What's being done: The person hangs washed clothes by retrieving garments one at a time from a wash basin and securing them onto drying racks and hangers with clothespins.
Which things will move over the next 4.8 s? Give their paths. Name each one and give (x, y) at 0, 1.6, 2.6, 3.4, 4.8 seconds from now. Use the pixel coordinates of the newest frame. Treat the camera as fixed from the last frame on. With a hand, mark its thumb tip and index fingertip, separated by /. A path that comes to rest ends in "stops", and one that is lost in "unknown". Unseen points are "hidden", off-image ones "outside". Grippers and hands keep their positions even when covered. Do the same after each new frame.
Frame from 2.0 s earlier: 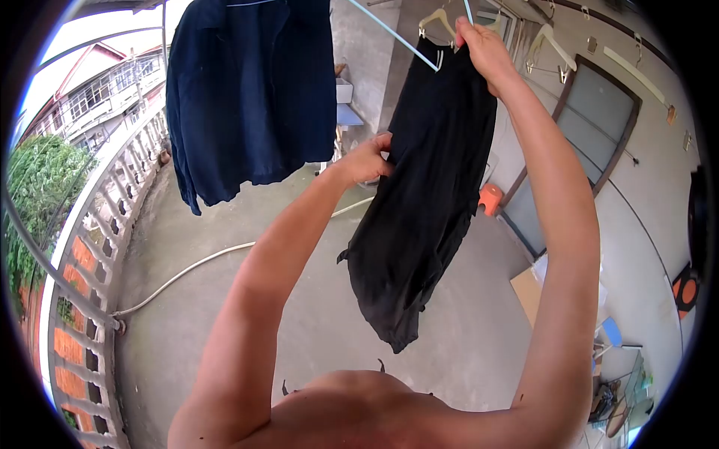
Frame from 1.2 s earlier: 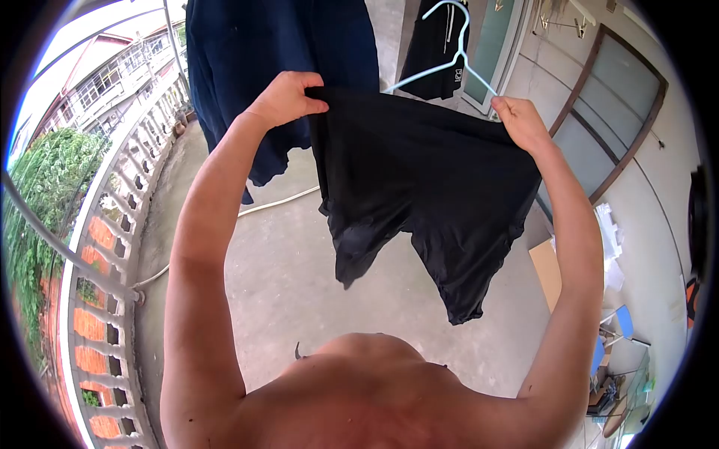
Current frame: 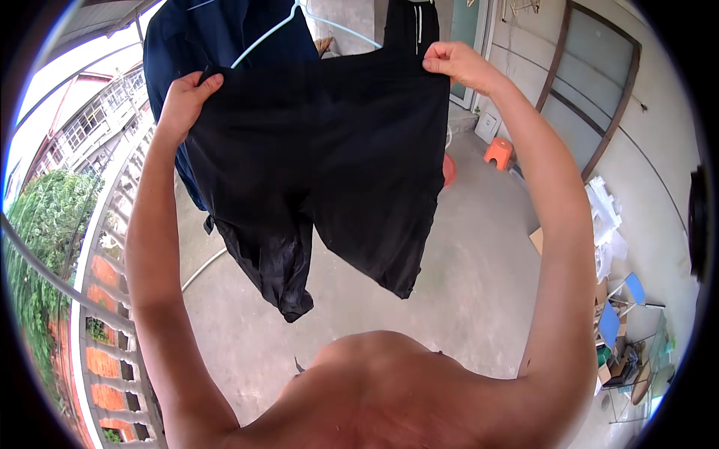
black shorts: (320, 157) (269, 139) (246, 159) (238, 181) hidden
left hand: (221, 76)/(222, 85) (101, 37)/(94, 39) (233, 320)/(220, 321) (308, 258)/(309, 256) (515, 374)/(514, 373)
right hand: (420, 60)/(428, 66) outside (395, 238)/(397, 242) (370, 269)/(370, 271) outside

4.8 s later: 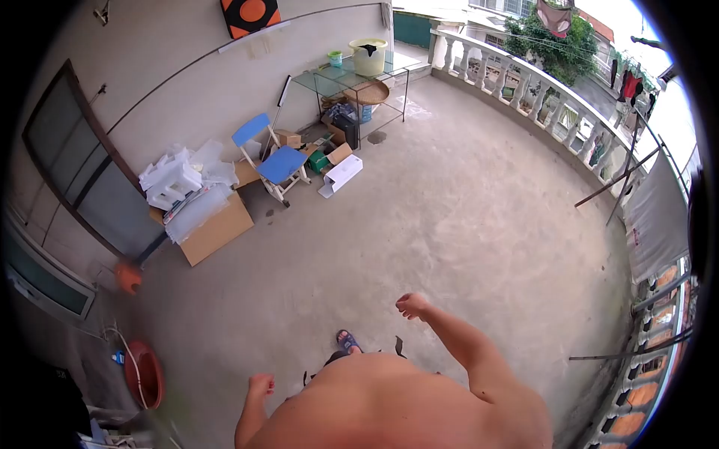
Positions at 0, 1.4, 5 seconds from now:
left hand: (273, 377)/(272, 379) (329, 139)/(329, 141) unknown
right hand: (398, 306)/(398, 307) (396, 72)/(396, 75) unknown

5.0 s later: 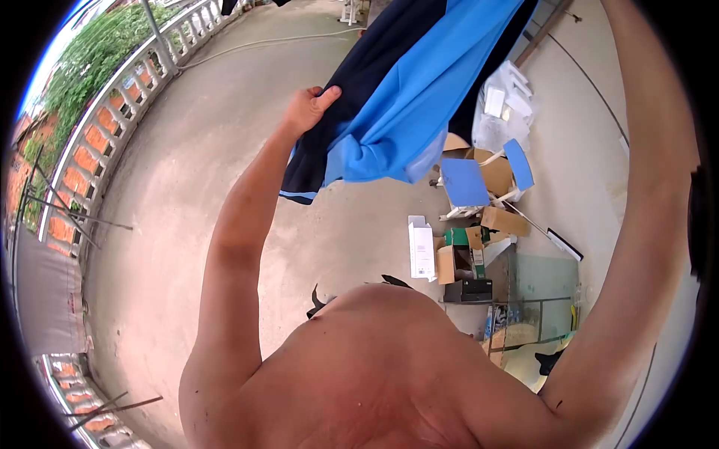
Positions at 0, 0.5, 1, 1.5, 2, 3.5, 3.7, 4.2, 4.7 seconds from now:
blue and navy jacket: hidden hidden (388, 51) (435, 50) (423, 32) (243, 163) (210, 175) (227, 187) (254, 109)

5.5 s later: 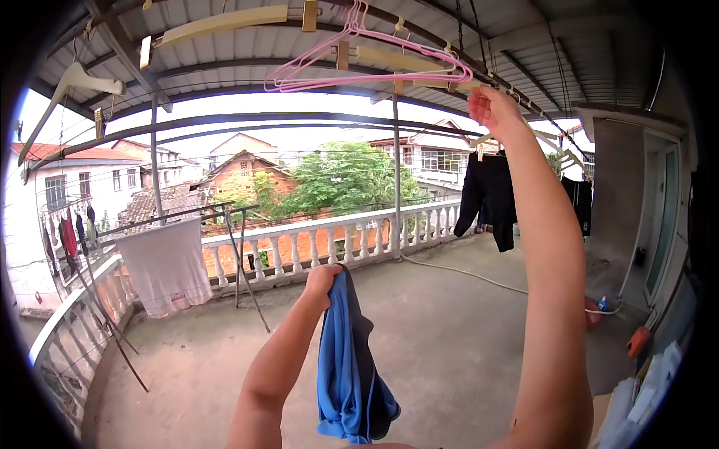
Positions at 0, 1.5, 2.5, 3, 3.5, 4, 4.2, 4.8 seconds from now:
blue and navy jacket: (351, 361) (311, 370) (297, 369) (314, 369) (310, 373) (295, 378) (290, 378) (295, 387)
pale pink hanger: (371, 65) (444, 165) (458, 141) (448, 132) (429, 118) (432, 104) (436, 106) (414, 112)
left hand: (340, 268)/(343, 272) (309, 289)/(309, 291) (286, 299)/(287, 300) (298, 303)/(298, 304) (297, 309)/(299, 309) (288, 316)/(289, 317) (283, 320)/(284, 320) (281, 328)/(282, 330)
right hand: (479, 86)/(472, 91) (471, 198)/(461, 193) (474, 198)/(470, 200) (471, 185)/(467, 187) (457, 163)/(452, 164) (463, 146)/(455, 147) (468, 151)/(462, 154) (437, 166)/(431, 169)

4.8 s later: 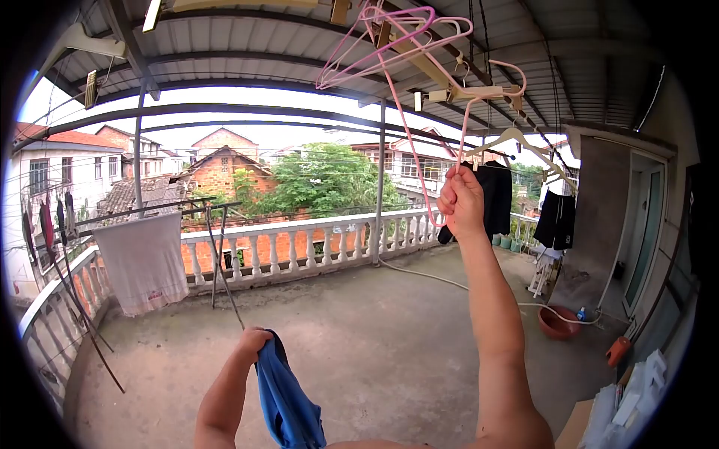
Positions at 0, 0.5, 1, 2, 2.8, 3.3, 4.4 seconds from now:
blue and navy jacket: (288, 398) (284, 404) (282, 393) (334, 341) (356, 305) (356, 283) (364, 259)
pale pink hanger: (429, 118) (413, 129) (423, 241) (385, 368) (379, 341) (374, 288) (375, 247)
left hand: (272, 336)/(272, 338) (268, 345)/(269, 346) (276, 338)/(277, 340) (327, 309)/(329, 309) (355, 283)/(355, 283) (361, 259)/(360, 262) (366, 233)/(364, 230)
right hand: (454, 175)/(449, 177) (431, 202)/(425, 204) (433, 297)/(431, 298) (406, 367)/(408, 372) (387, 328)/(383, 331) (389, 275)/(385, 278) (379, 235)/(376, 235)

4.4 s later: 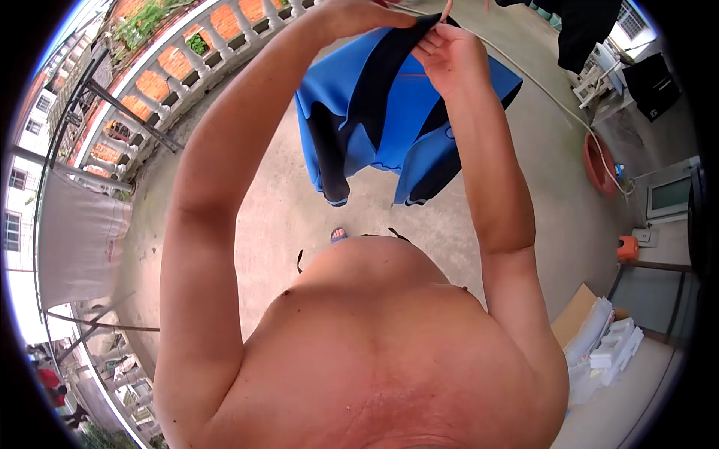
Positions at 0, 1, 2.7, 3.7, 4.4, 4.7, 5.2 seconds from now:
blue and navy jacket: (388, 112) outside (577, 28) (559, 13) outside outside (582, 1)
pale pink hanger: (425, 70) outside hidden hidden hidden hidden hidden
left hand: (388, 21)/(372, 3) outside outside outside (519, 8)/(519, 8) (515, 4)/(513, 7) (473, 50)/(470, 52)

